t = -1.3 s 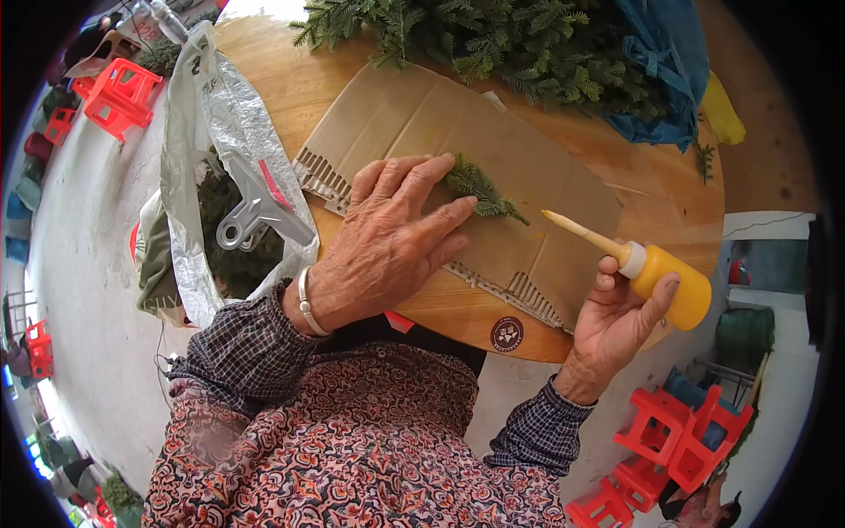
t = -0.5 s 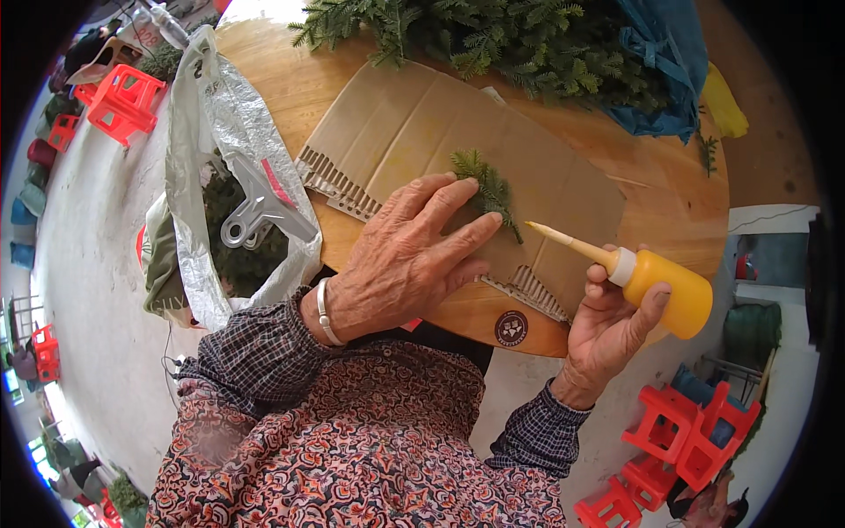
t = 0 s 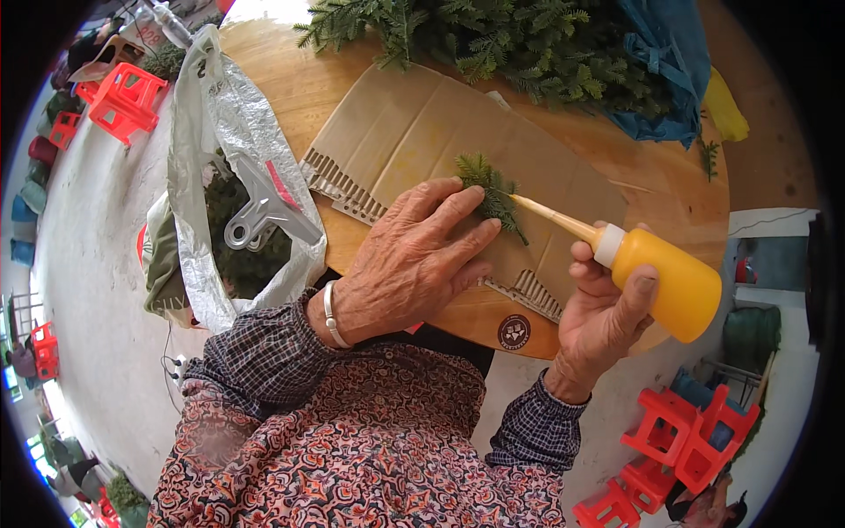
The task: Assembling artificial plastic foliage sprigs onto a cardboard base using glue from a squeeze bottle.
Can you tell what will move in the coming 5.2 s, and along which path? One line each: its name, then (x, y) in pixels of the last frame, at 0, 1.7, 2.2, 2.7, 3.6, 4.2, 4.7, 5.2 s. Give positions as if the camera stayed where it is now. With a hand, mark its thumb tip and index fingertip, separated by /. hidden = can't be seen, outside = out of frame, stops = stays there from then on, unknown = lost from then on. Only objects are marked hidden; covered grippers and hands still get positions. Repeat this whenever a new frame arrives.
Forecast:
yellow glue squeeze bottle: (656, 277) (659, 307) hidden hidden (649, 351) (657, 354) (663, 352) (657, 332)
green plastic fir sprig: (490, 191) hidden (495, 194) (484, 203) (457, 227) hidden hidden hidden
green plastic fir sprig: hidden hidden hidden hidden hidden hidden outside (472, 184)
right hand: (645, 268)/(642, 227) (662, 308)/(648, 263) unknown

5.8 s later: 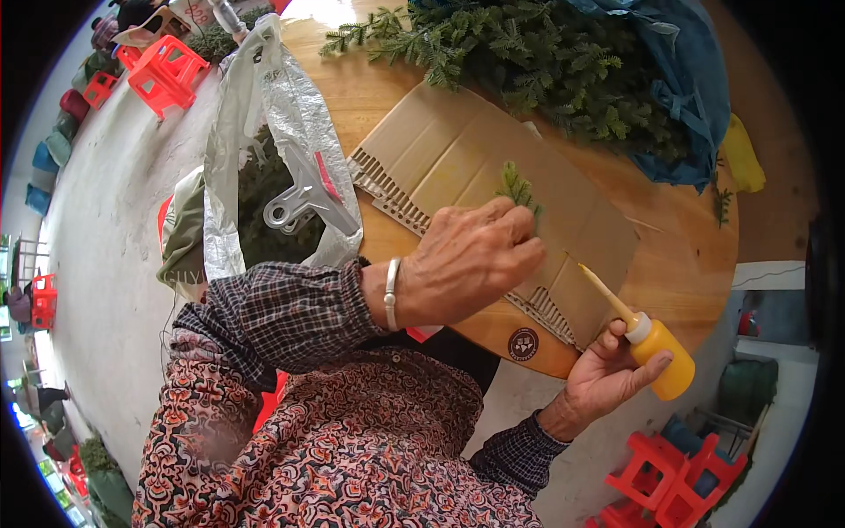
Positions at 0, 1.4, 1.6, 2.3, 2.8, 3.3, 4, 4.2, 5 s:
yellow glue squeeze bottle: (657, 354) (636, 285) (637, 292) (641, 309) (643, 324) (638, 326) (636, 344) (639, 351) (644, 360)
green plastic fir sprig: (519, 194) (520, 194) (520, 196) (525, 199) (527, 200) (528, 201) hidden hidden (536, 211)
left hand: (514, 263)/(522, 246) (501, 249)/(516, 210) (501, 250)/(515, 211) (504, 252)/(519, 215) stops
right hand: (669, 360)/(654, 316) (617, 266)/(633, 244) (620, 274)/(633, 251) (631, 295)/(640, 270) (636, 311)/(642, 282) (631, 313)/(637, 286) (632, 336)/(638, 305) (638, 342)/(640, 311) (645, 356)/(646, 322)

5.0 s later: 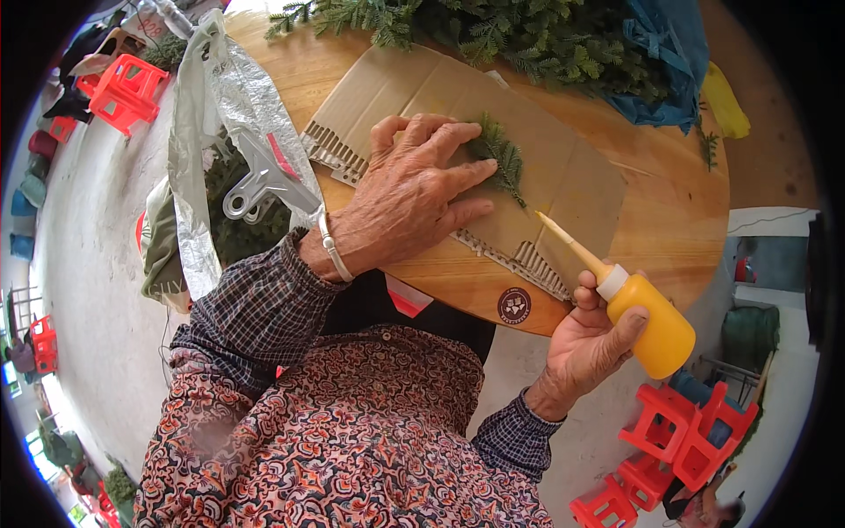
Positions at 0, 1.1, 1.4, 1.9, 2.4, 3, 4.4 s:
yellow glue squeeze bottle: (644, 318) (656, 343) (661, 348) (654, 337) (646, 310) (624, 276) (644, 287)
green plastic fir sprig: (292, 18) (292, 18) (302, 9) (436, 178) (472, 193) hidden (469, 191)
left hand: (482, 208)/(486, 172) (171, 142)/(172, 127) (255, 21)/(251, 19) (367, 146)/(383, 130) (422, 227)/(441, 181) unknown
right hand: (646, 312)/(642, 274) (669, 339)/(647, 294) (673, 347)/(651, 297) (666, 342)/(648, 287) (661, 320)/(639, 255) (618, 269)/(614, 221) (647, 287)/(629, 242)

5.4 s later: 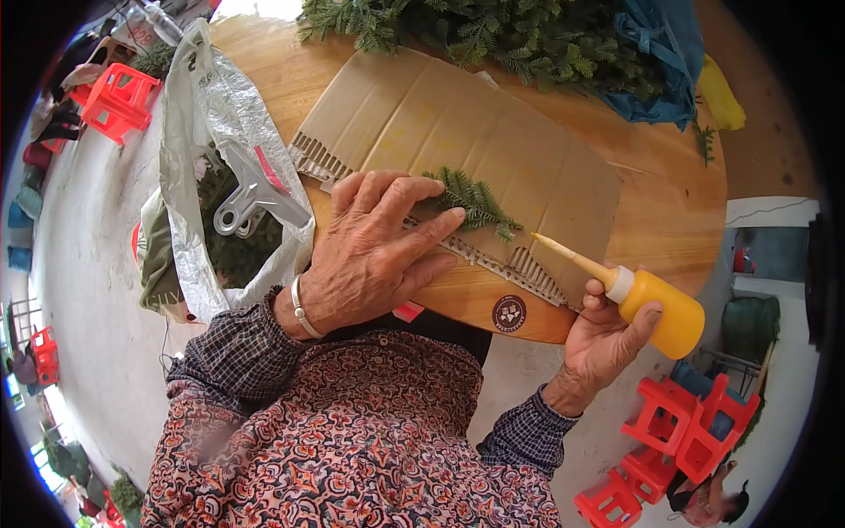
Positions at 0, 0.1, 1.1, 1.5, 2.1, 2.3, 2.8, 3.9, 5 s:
yellow glue squeeze bottle: (654, 309) (655, 307) (656, 356) (660, 351) (666, 343) (662, 348) (660, 327) (646, 270) (635, 282)
green plastic fir sprig: (474, 201) (477, 201) (166, 163) hidden hidden hidden hidden hidden hidden
branched green plastic fir sprig: hidden hidden hidden hidden (341, 73) (366, 92) (437, 198) (453, 201) (475, 191)
small green plastic fir sprig: hidden hidden hidden hidden hidden (379, 66) (471, 148) (518, 149) (518, 149)
right hand: (659, 307)/(644, 267) (660, 306)/(645, 267) (667, 361)/(654, 310) unknown

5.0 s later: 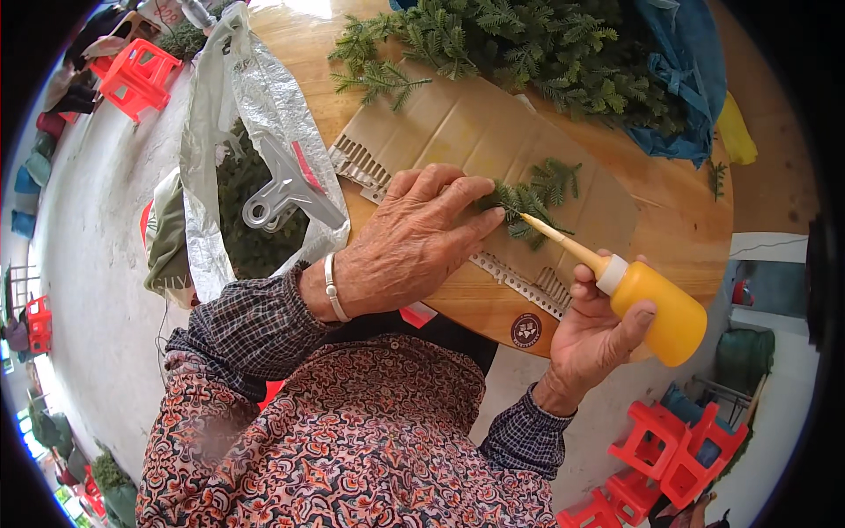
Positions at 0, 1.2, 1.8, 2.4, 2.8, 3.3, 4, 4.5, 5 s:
yellow glue squeeze bottle: (650, 306) (664, 309) (668, 307) (664, 300) (666, 301) (668, 309) (669, 315) (659, 344) (672, 329)
branched green plastic fir sprig: (520, 211) (529, 209) (536, 212) (535, 213) (536, 214) (539, 212) (524, 207) (440, 244) hidden
left hand: (469, 246)/(494, 217) (474, 239)/(502, 217) (510, 281)/(533, 237) (508, 276)/(530, 234) (515, 277)/(535, 233) (514, 276)/(533, 233) (500, 271)/(521, 230) (394, 253)/(412, 241) (220, 154)/(221, 126)
right hand: (654, 308)/(642, 260) (667, 307)/(652, 267) (671, 304)/(655, 265) (667, 296)/(652, 260) (671, 297)/(655, 264) (676, 306)/(661, 279) (679, 314)/(662, 287) (678, 355)/(655, 306) (693, 348)/(672, 291)

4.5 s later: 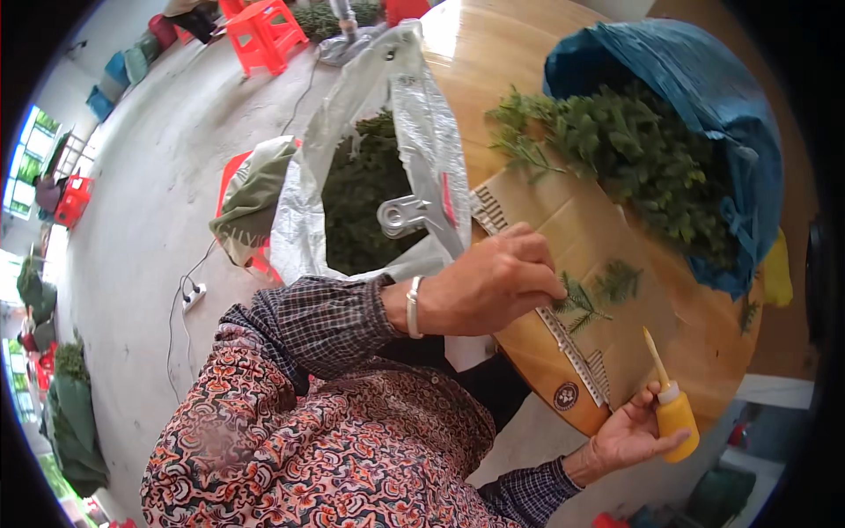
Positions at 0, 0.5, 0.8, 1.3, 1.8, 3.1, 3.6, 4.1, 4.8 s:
yellow glue squeeze bottle: (675, 420) (683, 415) (685, 413) (685, 412) (682, 405) (681, 383) (690, 374) (699, 365) (703, 362)
small green plastic fir sprig: (617, 281) (617, 281) (617, 281) (621, 283) (595, 311) (600, 317) stops
left hand: (541, 296)/(560, 292) (420, 156)/(434, 134) (606, 309)/(613, 294) (612, 286)/(612, 276) (587, 303)/(596, 295) (571, 331)/(589, 319) (571, 328)/(590, 320) (571, 329)/(592, 319) (578, 327)/(595, 316)
right hand: (687, 428)/(677, 392) (696, 430)/(689, 388) (695, 429)/(686, 392) (695, 430)/(687, 395) (693, 424)/(689, 394) (698, 393)/(690, 370) unknown

